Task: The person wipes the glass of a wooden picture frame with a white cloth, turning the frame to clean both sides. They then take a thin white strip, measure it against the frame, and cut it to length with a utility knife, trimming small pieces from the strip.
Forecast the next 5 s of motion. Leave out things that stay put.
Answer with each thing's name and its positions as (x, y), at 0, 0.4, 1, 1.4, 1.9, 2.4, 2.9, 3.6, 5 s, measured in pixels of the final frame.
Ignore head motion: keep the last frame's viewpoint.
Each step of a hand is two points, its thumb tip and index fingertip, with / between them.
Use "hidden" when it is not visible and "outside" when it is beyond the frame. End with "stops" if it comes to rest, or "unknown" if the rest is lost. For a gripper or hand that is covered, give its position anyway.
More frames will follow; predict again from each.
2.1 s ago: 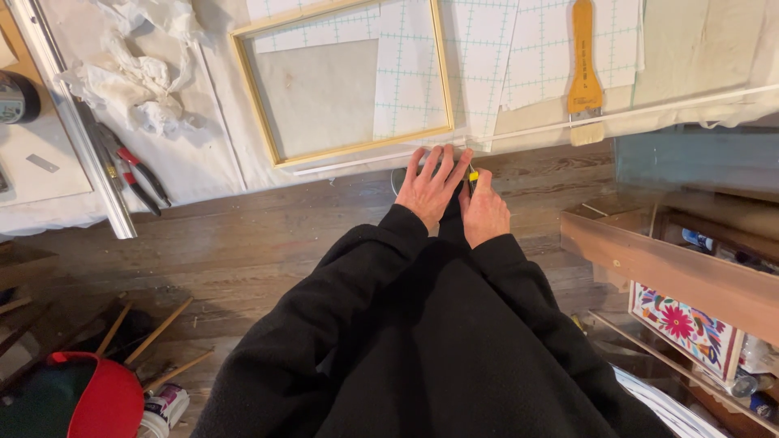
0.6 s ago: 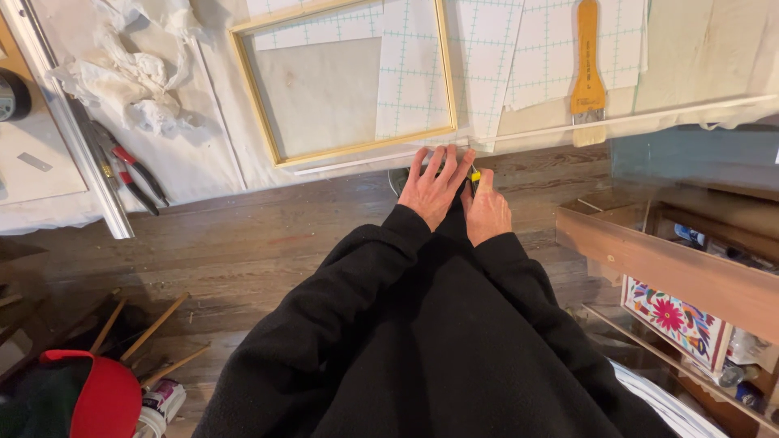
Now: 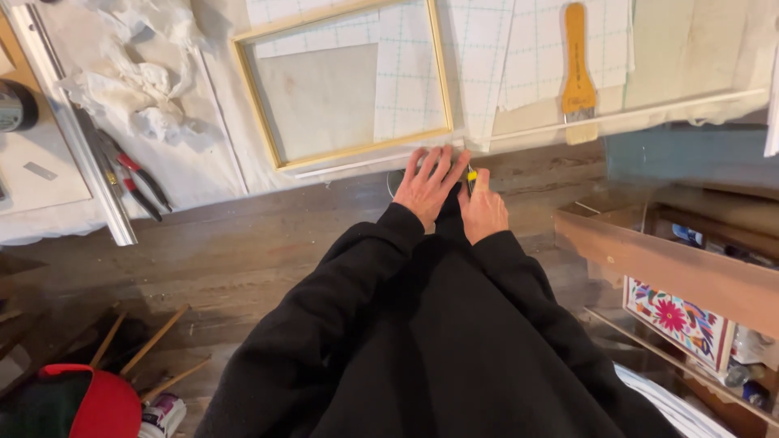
short thin white strip: (380, 161) (382, 162) (383, 161) (382, 161) (383, 159) (384, 163) (384, 164) (383, 170) (358, 202)
left hand: (447, 184)/(465, 152) (448, 180)/(456, 147) (449, 181)/(463, 148) (451, 181)/(463, 148) (455, 183)/(463, 146) (448, 167)/(459, 145) (447, 163)/(455, 149) (447, 163)/(454, 147) (417, 179)/(426, 166)

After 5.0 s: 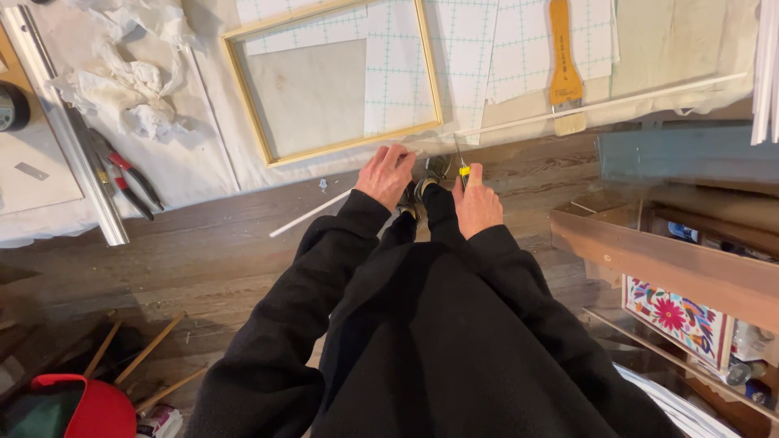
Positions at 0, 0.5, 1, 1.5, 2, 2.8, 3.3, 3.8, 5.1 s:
yellow and black utility knife: (464, 172) (463, 174) (462, 176) (464, 173) (461, 173) (262, 324) outside (259, 384) (227, 367)
short thin white strip: (346, 195) (341, 196) (357, 188) (380, 168) (350, 200) (284, 386) outside outside outside
thin clear tape backing: hidden hidden hidden hidden hidden hidden outside (270, 420) hidden
left hand: (404, 171)/(412, 157) (405, 171)/(413, 159) (427, 162)/(435, 141) (443, 148)/(438, 150) (405, 165)/(401, 167) (266, 341)/(272, 335) outside outside outside
right hand: (456, 182)/(472, 171) (456, 183)/(472, 172) (455, 182)/(472, 172) (456, 183)/(472, 174) (452, 182)/(467, 169) (259, 350)/(260, 342) outside (261, 396)/(265, 384) (235, 371)/(225, 364)

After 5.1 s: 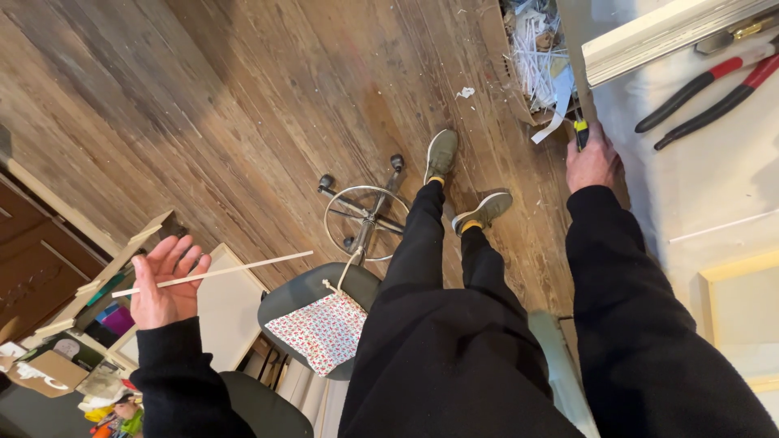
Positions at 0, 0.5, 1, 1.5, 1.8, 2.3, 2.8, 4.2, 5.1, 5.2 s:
yellow and black utility knife: (581, 128) (552, 166) (690, 374) outside (775, 437) (770, 382) (765, 369) (769, 356) (763, 356) (763, 354)
short thin white strip: (214, 274) (262, 246) (623, 270) (767, 343) (762, 344) outside (774, 302) stops
left hand: (132, 259)/(171, 240) (191, 223)/(232, 208) (605, 172)/(629, 194) outside (747, 268)/(749, 246) (774, 242)/outside (775, 240)/outside outside outside outside
right hand: (573, 139)/(589, 128) (544, 176)/(554, 166) (662, 344)/(676, 339) (769, 426)/outside (770, 416)/outside (769, 370)/(775, 370) (765, 361)/(764, 361) (764, 357)/(759, 355) (758, 356)/(747, 358) (757, 355)/(748, 359)

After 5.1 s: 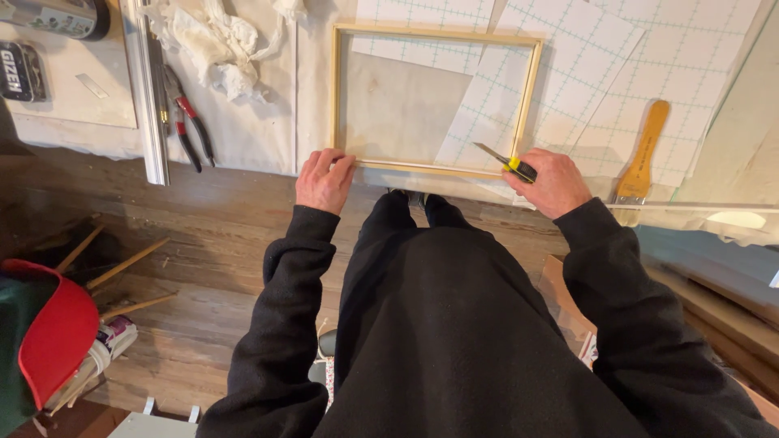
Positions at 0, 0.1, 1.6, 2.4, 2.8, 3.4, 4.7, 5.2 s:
yellow and black utility knife: (515, 165) (513, 164) (558, 226) (562, 226) (591, 171) (550, 249) (542, 232) (543, 233)
short thin white strip: (427, 168) (427, 168) (438, 209) (438, 218) (447, 225) (452, 203) (464, 197) (468, 198)
long thin white strip: (688, 208) (688, 208) (688, 208) (690, 178) (621, 119) (603, 143) stops
left hand: (352, 167)/(351, 159) (351, 167)/(351, 160) (499, 234)/(519, 219) (497, 231)/(514, 220) (499, 230)/(523, 214) (513, 214)/(532, 203) (519, 215)/(541, 201) (518, 219)/(541, 203)
right hand: (505, 176)/(519, 176) (505, 176)/(520, 175) (542, 227)/(552, 210) (590, 220)/(574, 204) (612, 165)/(600, 157) (540, 251)/(552, 236) (533, 235)/(546, 220) (533, 236)/(546, 221)

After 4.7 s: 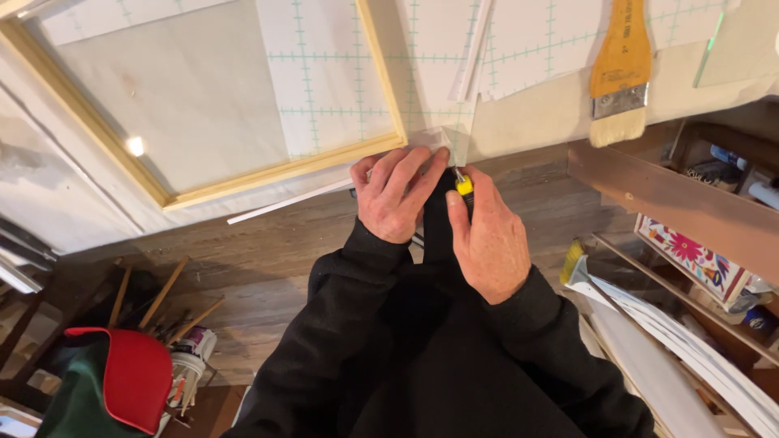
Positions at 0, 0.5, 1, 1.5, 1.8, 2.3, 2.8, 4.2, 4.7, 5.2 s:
right hand: (452, 195)/(465, 166) (454, 195)/(467, 166) (453, 197)/(466, 169) (454, 200)/(466, 173) (454, 203)/(467, 176) (456, 205)/(468, 182) (462, 203)/(473, 178) (457, 194)/(468, 168) (453, 193)/(464, 166) (458, 201)/(469, 177)

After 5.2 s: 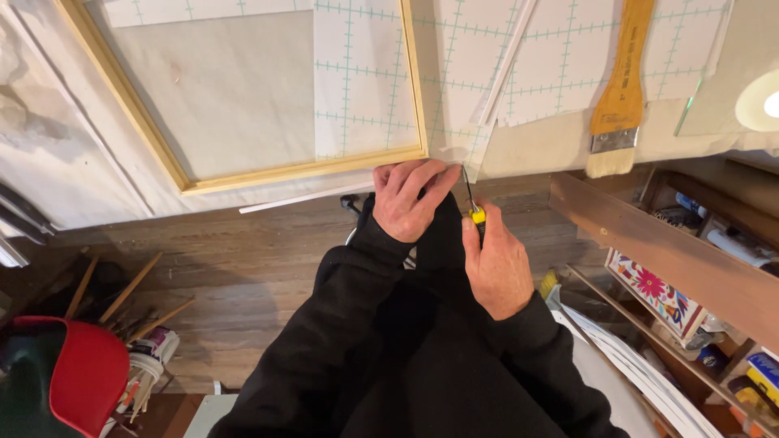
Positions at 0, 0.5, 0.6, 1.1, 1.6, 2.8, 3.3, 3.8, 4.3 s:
yellow and black utility knife: (477, 215) (478, 208) (477, 204) (476, 210) (495, 225) (432, 282) (265, 271) (214, 418) outside
short thin white strip: (351, 189) (354, 189) (353, 188) (352, 190) (347, 195) (191, 400) outside outside outside
left hand: (439, 187)/(455, 164) (440, 187)/(458, 167) (438, 187)/(457, 165) (438, 188)/(458, 167) (433, 194)/(445, 173) (226, 341)/(217, 330) (226, 408)/(225, 394) (167, 436)/(150, 421) outside
right hand: (465, 220)/(478, 199) (466, 212)/(477, 193) (465, 211)/(476, 191) (464, 216)/(475, 196) (472, 222)/(486, 208) (423, 292)/(426, 276) (259, 283)/(256, 271) (202, 428)/(200, 399) outside

